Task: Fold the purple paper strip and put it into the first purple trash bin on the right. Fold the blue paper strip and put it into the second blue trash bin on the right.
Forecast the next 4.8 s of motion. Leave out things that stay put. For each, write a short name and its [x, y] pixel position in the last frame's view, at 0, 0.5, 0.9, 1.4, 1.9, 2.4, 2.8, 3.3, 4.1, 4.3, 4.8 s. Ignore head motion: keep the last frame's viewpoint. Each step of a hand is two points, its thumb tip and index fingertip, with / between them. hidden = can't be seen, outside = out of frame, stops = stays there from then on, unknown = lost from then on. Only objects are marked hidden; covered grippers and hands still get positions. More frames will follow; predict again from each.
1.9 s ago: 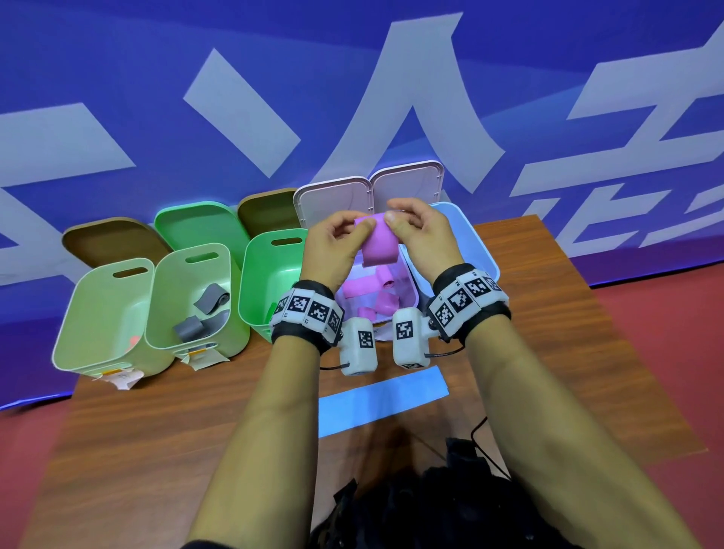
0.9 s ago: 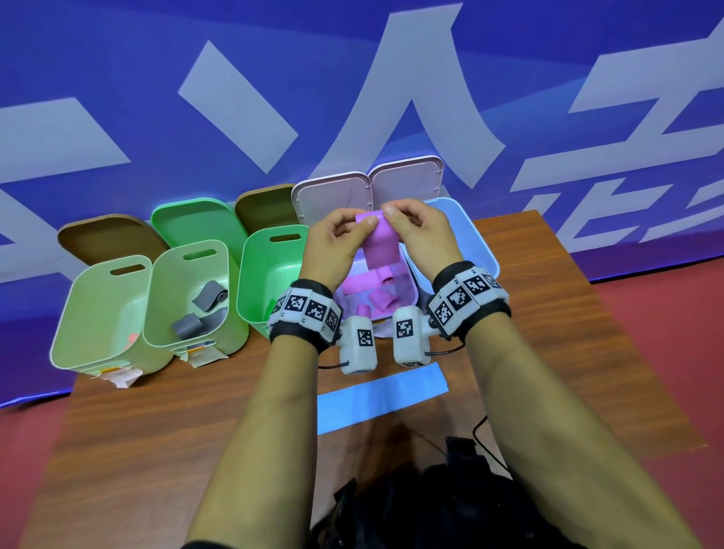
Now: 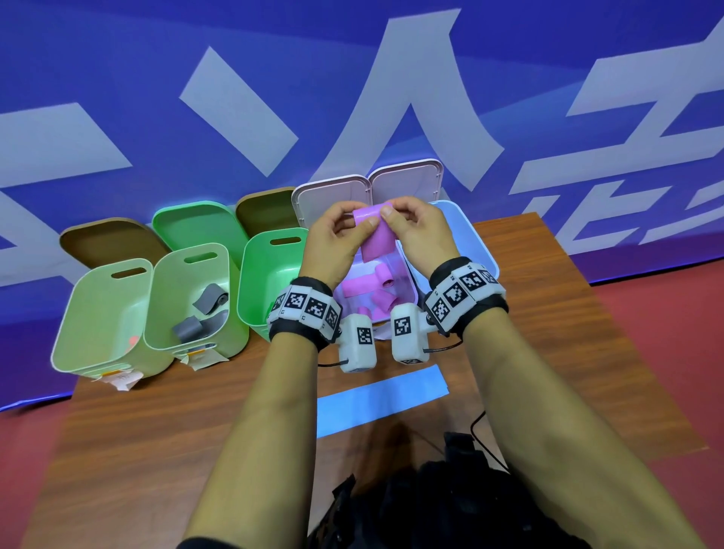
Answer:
purple paper strip: [377, 233] [377, 230] [375, 231] [374, 232] [370, 238] [378, 253] [382, 283] [393, 298] [383, 310] stops
left hand: [371, 223]/[365, 212] [374, 225]/[370, 215] [376, 230]/[369, 220] [370, 224]/[373, 232] [362, 230]/[371, 237] [369, 257]/[371, 247] [372, 289]/[382, 272] [381, 300]/[389, 288] [333, 330]/[341, 323] [320, 359]/[329, 354] [295, 410]/[301, 401]
right hand: [384, 208]/[382, 208] [389, 211]/[384, 212] [387, 216]/[381, 217] [386, 215]/[381, 227] [372, 221]/[372, 235] [370, 249]/[380, 245] [382, 288]/[383, 275] [394, 295]/[394, 288] [348, 328]/[343, 326] [335, 352]/[327, 352] [309, 399]/[302, 400]

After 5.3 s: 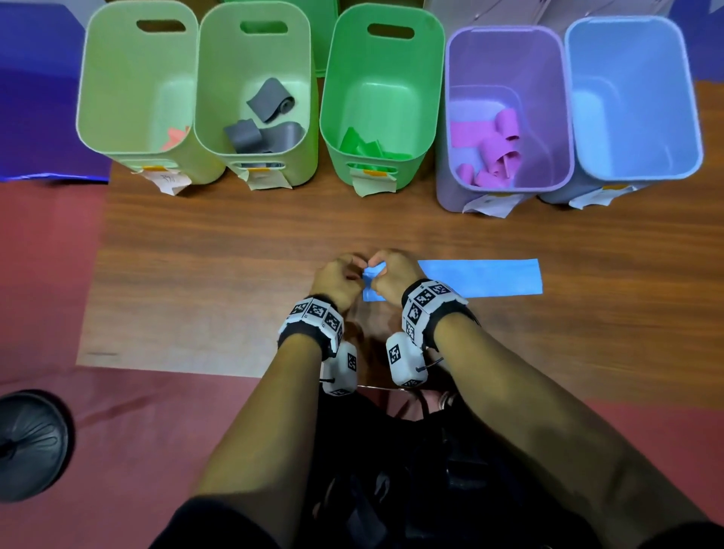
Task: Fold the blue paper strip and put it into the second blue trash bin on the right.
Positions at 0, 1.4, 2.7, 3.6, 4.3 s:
blue paper strip: [452, 277] [477, 274] [470, 237] [608, 151] [623, 140]
left hand: [356, 282]/[367, 269] [377, 259]/[388, 256] [474, 199]/[463, 207] [628, 69]/[635, 76] [671, 22]/[686, 41]
right hand: [382, 283]/[370, 271] [416, 259]/[409, 251] [485, 211]/[478, 214] [682, 55]/[666, 70] [700, 36]/[712, 31]

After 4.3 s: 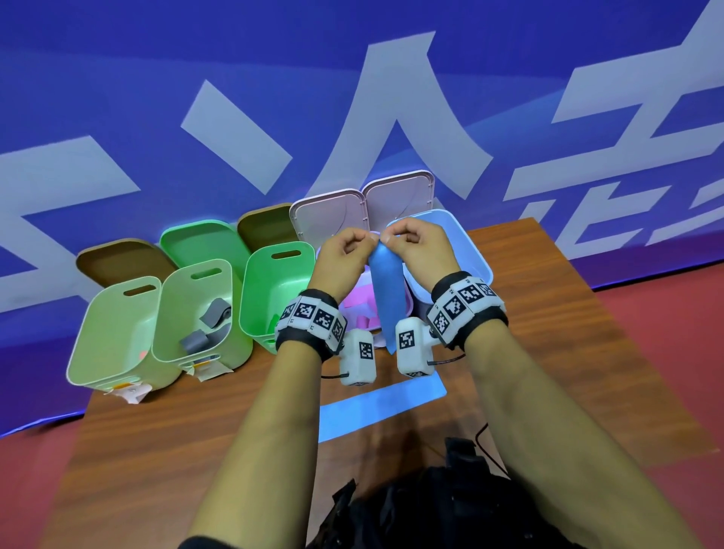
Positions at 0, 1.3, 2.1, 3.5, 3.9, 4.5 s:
left hand: [371, 237]/[378, 243] [370, 245]/[376, 246] [370, 244]/[374, 243] [369, 238]/[376, 245] [373, 242]/[378, 245] [377, 252]/[381, 252]

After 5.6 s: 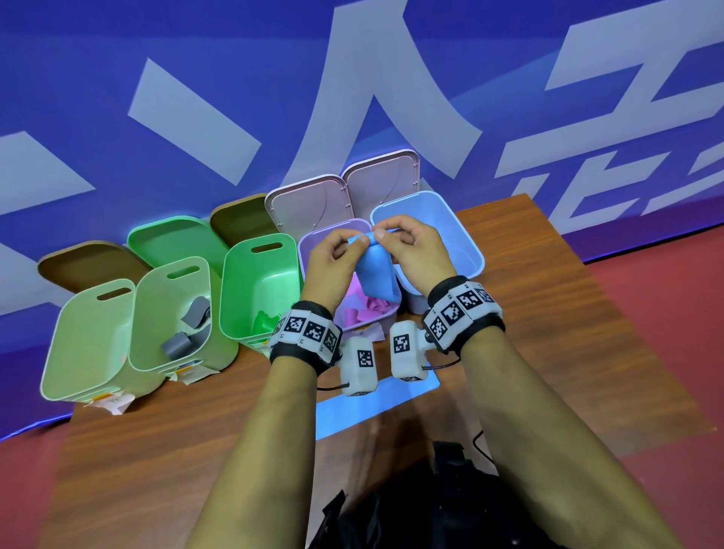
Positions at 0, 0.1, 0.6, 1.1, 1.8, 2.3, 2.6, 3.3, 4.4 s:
blue paper strip: [378, 269] [381, 266] [376, 268] [372, 265] [375, 258] [380, 256] [377, 247] [391, 245] [413, 258]
left hand: [363, 239]/[366, 242] [361, 238]/[366, 243] [360, 240]/[368, 245] [362, 246]/[364, 247] [360, 241]/[367, 246] [368, 240]/[373, 245] [370, 238]/[369, 236] [380, 247]/[383, 244] [406, 266]/[407, 257]
right hand: [377, 233]/[373, 232] [379, 234]/[374, 229] [380, 240]/[374, 230] [376, 245]/[374, 233] [378, 242]/[377, 232] [385, 240]/[382, 230] [385, 231]/[382, 226] [398, 243]/[395, 234] [413, 267]/[415, 249]

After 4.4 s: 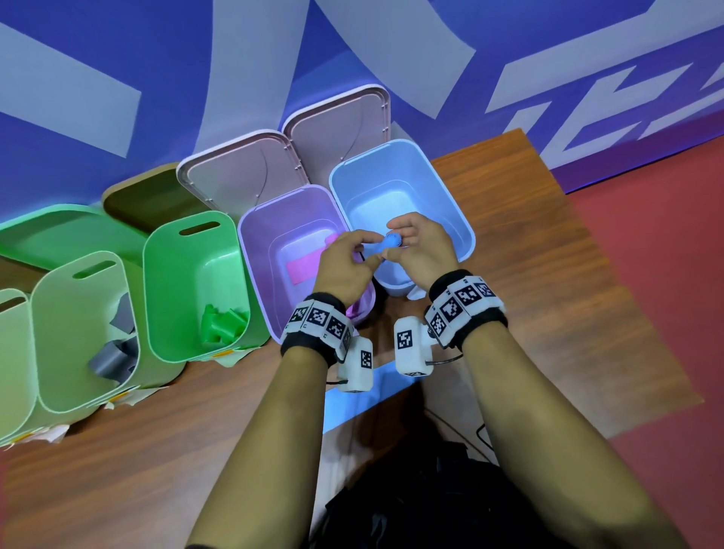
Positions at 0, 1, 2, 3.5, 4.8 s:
blue paper strip: [378, 391] [378, 391] [349, 395] [321, 356] [341, 300]
left hand: [379, 254]/[380, 241] [360, 282]/[370, 271] [250, 437]/[258, 427] [273, 340]/[271, 341] [306, 275]/[307, 265]
right hand: [388, 254]/[390, 229] [387, 273]/[378, 262] [280, 419]/[265, 423] [285, 329]/[285, 333] [322, 262]/[315, 263]

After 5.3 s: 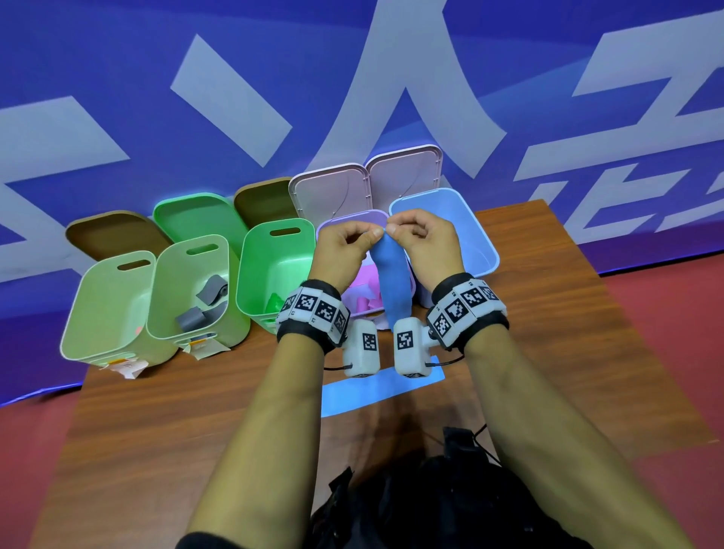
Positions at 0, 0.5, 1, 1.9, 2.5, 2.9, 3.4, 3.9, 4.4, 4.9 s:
blue paper strip: [393, 277] [393, 273] [395, 271] [394, 273] [394, 274] [395, 272] [396, 271] [397, 274] [402, 266] [395, 257]
right hand: [393, 229]/[389, 227] [396, 226]/[393, 224] [395, 223]/[394, 220] [396, 235]/[393, 228] [393, 234]/[388, 225] [393, 229]/[388, 232] [394, 229]/[390, 230] [393, 237]/[391, 233] [398, 232]/[395, 225] [395, 228]/[393, 211]

